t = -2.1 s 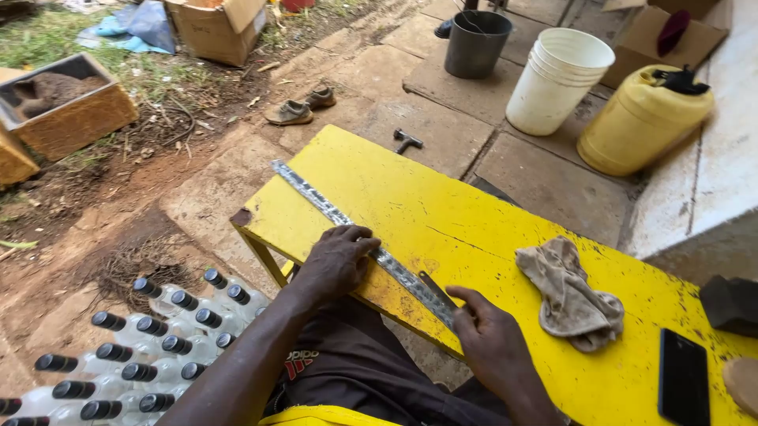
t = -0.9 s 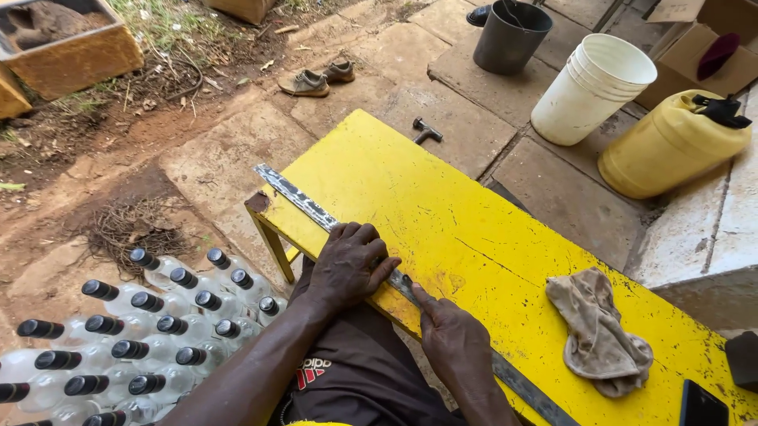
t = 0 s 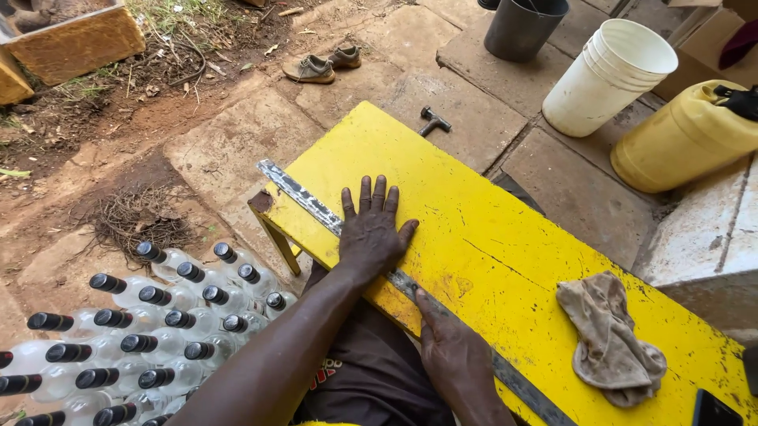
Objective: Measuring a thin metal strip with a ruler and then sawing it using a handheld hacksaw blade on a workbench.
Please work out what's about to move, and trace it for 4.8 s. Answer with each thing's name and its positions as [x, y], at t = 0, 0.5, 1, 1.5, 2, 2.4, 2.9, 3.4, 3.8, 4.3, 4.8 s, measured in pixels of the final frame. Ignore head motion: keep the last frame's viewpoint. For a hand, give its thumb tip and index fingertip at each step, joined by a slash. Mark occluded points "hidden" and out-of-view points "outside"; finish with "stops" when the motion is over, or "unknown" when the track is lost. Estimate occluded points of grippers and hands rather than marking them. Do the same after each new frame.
short dark hacksaw blade: [418, 293] [416, 293] [410, 284] [414, 286] [413, 286] [411, 288] [409, 282] [415, 291] [414, 289] [410, 282] [407, 278]
right hand: [422, 323]/[419, 288] [425, 318]/[417, 290] [422, 310]/[413, 283] [422, 311]/[416, 285] [421, 309]/[413, 284] [418, 310]/[412, 285] [418, 305]/[413, 280] [423, 316]/[416, 289] [423, 313]/[416, 287] [417, 305]/[411, 279] [414, 300]/[410, 277]

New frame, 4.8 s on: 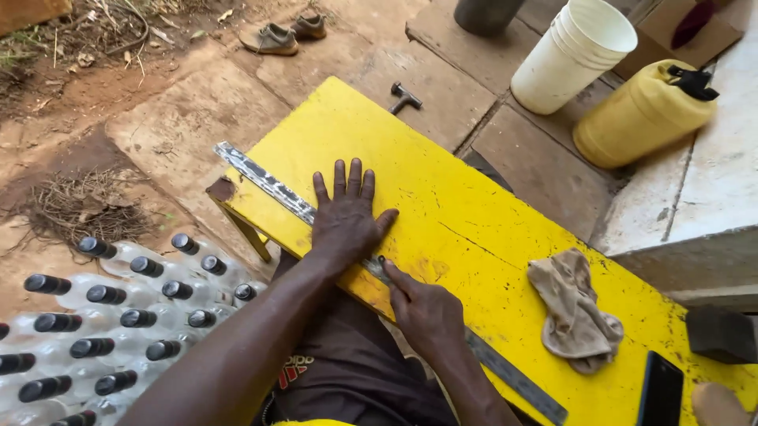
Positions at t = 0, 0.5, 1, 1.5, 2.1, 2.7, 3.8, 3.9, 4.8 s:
short dark hacksaw blade: [385, 265] [424, 298] [406, 285] [409, 296] [407, 289] [402, 286] [408, 300] [403, 289] [392, 279]
left hand: [398, 211]/[372, 168] [400, 211]/[373, 169] [411, 218]/[391, 167] stops
right hand: [392, 287]/[388, 264] [434, 317]/[426, 293] [410, 303]/[404, 280] [415, 314]/[406, 289] [413, 307]/[406, 284] [407, 301]/[399, 281] [416, 319]/[406, 294] [409, 308]/[400, 284] [398, 297]/[392, 277]

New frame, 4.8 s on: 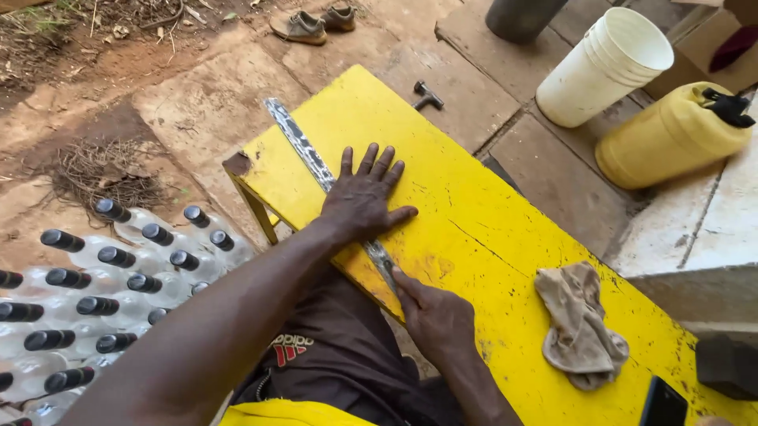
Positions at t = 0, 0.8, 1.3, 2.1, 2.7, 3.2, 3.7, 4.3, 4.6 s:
long metal ruler strip: [373, 247] [375, 247] [375, 247] [373, 246] [381, 258] [390, 250] [386, 232] [386, 230] [383, 226]
short dark hacksaw blade: [394, 273] [394, 276] [405, 294] [394, 278] [431, 310] [435, 303] [419, 277] stops
left hand: [419, 212]/[405, 159] [420, 211]/[406, 159] [420, 211]/[406, 159] [419, 209]/[406, 159] [414, 200]/[399, 162] [434, 221]/[418, 170] [437, 213]/[425, 162] stops
right hand: [398, 292]/[395, 271] [397, 292]/[391, 271] [409, 307]/[404, 285] [400, 296]/[393, 273] [438, 337]/[435, 309] [439, 320]/[433, 302] [422, 294]/[422, 272] stops

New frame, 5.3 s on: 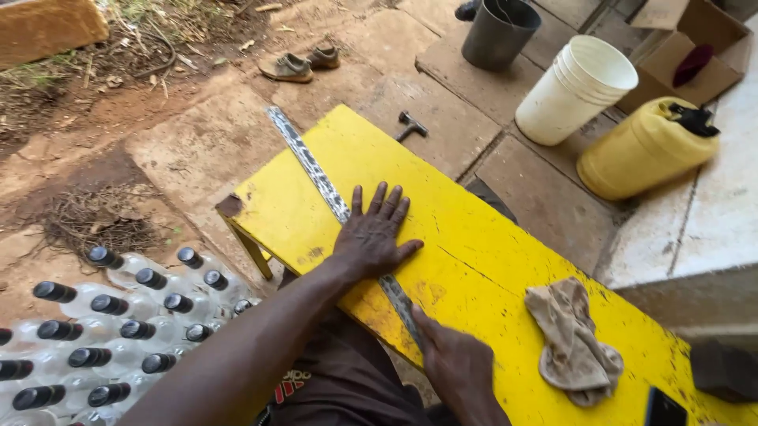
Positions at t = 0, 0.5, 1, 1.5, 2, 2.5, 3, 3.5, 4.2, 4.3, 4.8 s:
short dark hacksaw blade: [415, 311] [405, 303] [399, 287] [394, 282] [408, 300] [394, 277] [403, 290] [396, 287] [392, 276] [396, 285] [396, 277]
left hand: [425, 243]/[411, 196] [419, 235]/[408, 193] [410, 225]/[411, 191] [390, 222]/[407, 189] [399, 196]/[376, 159] stops
right hand: [418, 329]/[415, 307] [410, 323]/[403, 299] [401, 301]/[397, 281] [399, 299]/[394, 280] [412, 319]/[408, 296] [396, 291]/[394, 274] [404, 306]/[399, 286] [399, 307]/[395, 286] [394, 290]/[392, 272] [399, 300]/[396, 283] [398, 294]/[396, 275]

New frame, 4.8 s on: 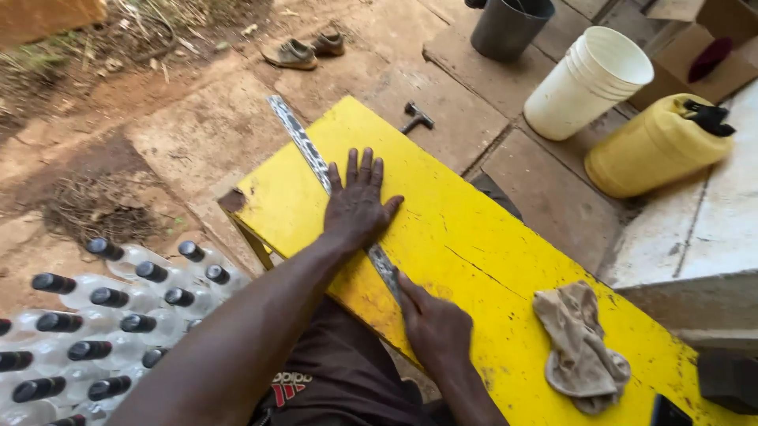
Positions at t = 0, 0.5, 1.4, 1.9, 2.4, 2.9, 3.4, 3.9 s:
short dark hacksaw blade: [399, 278] [405, 291] [393, 274] [396, 281] [402, 297] [401, 283] [406, 288] [407, 294]
right hand: [401, 296]/[399, 276] [406, 306]/[403, 288] [394, 294]/[394, 274] [397, 301]/[396, 279] [403, 314]/[401, 293] [402, 300]/[401, 280] [404, 304]/[405, 283] [401, 308]/[404, 285]

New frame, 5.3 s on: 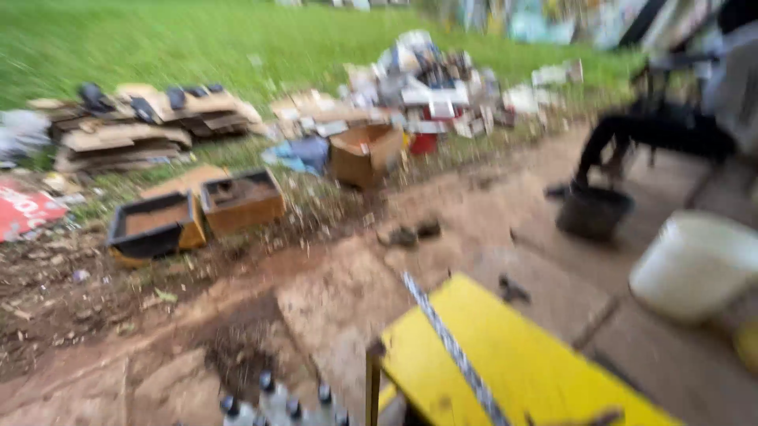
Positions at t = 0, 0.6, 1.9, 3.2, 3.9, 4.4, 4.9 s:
long metal ruler strip: [483, 396] outside [479, 376] [488, 373] [495, 371] [493, 365] [497, 364]
left hand: [517, 343]/[536, 326] [505, 423]/[500, 394] outside/[500, 395] outside/[516, 405] outside/[523, 403] stops

